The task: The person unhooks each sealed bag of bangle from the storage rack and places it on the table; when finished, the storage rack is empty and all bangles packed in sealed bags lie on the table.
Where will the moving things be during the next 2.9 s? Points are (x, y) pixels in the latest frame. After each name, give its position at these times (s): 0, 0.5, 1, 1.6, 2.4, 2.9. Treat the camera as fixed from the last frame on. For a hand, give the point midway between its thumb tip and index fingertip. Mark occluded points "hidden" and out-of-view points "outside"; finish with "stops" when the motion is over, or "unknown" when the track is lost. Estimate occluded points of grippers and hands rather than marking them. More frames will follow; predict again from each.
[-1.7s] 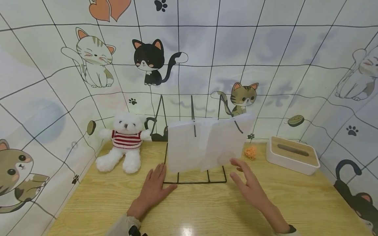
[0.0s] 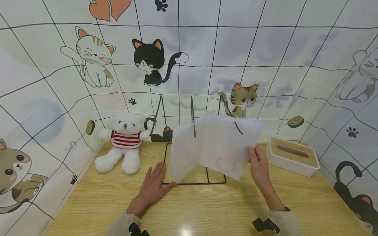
sealed bag with pink bangle: (229, 147) (232, 147) (236, 152) (243, 157) (253, 162) (283, 177)
right hand: (250, 148) (255, 149) (262, 150) (267, 150) (278, 150) (310, 164)

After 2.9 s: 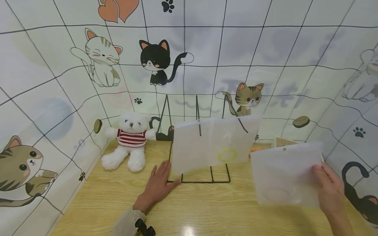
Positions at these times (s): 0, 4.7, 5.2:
sealed bag with pink bangle: (288, 176) hidden (329, 210)

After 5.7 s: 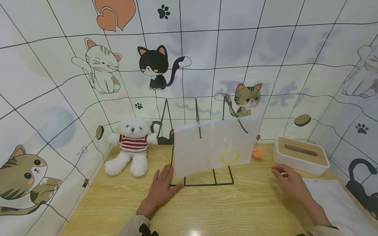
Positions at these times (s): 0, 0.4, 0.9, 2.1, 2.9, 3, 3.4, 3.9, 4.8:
sealed bag with yellow bangle: (235, 142) (235, 142) (235, 142) (237, 142) (235, 145) (235, 145) (237, 147) (239, 154) (248, 166)
right hand: (275, 169) (263, 155) (259, 145) (246, 152) (242, 155) (242, 155) (244, 158) (246, 163) (255, 177)

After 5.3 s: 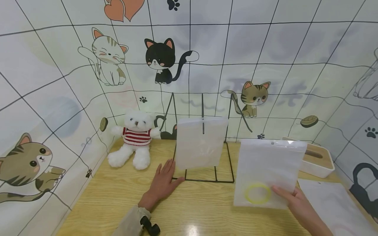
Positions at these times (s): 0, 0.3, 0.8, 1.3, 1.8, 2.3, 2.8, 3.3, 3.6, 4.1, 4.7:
sealed bag with yellow bangle: (269, 174) (274, 181) (272, 191) (265, 194) stops
right hand: (273, 184) (281, 189) (282, 198) (282, 195) (288, 196) (289, 196) (287, 189) (265, 179) (250, 174) (231, 160) (219, 165)

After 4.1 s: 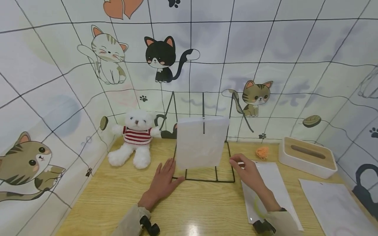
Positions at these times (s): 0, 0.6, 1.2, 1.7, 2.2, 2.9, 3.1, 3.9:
sealed bag with white bangle: (201, 144) (201, 145) (203, 145) (200, 151) (201, 153) (202, 158) (201, 160) (203, 172)
right hand: (232, 161) (219, 165) (210, 163) (208, 172) (208, 172) (211, 176) (210, 178) (213, 189)

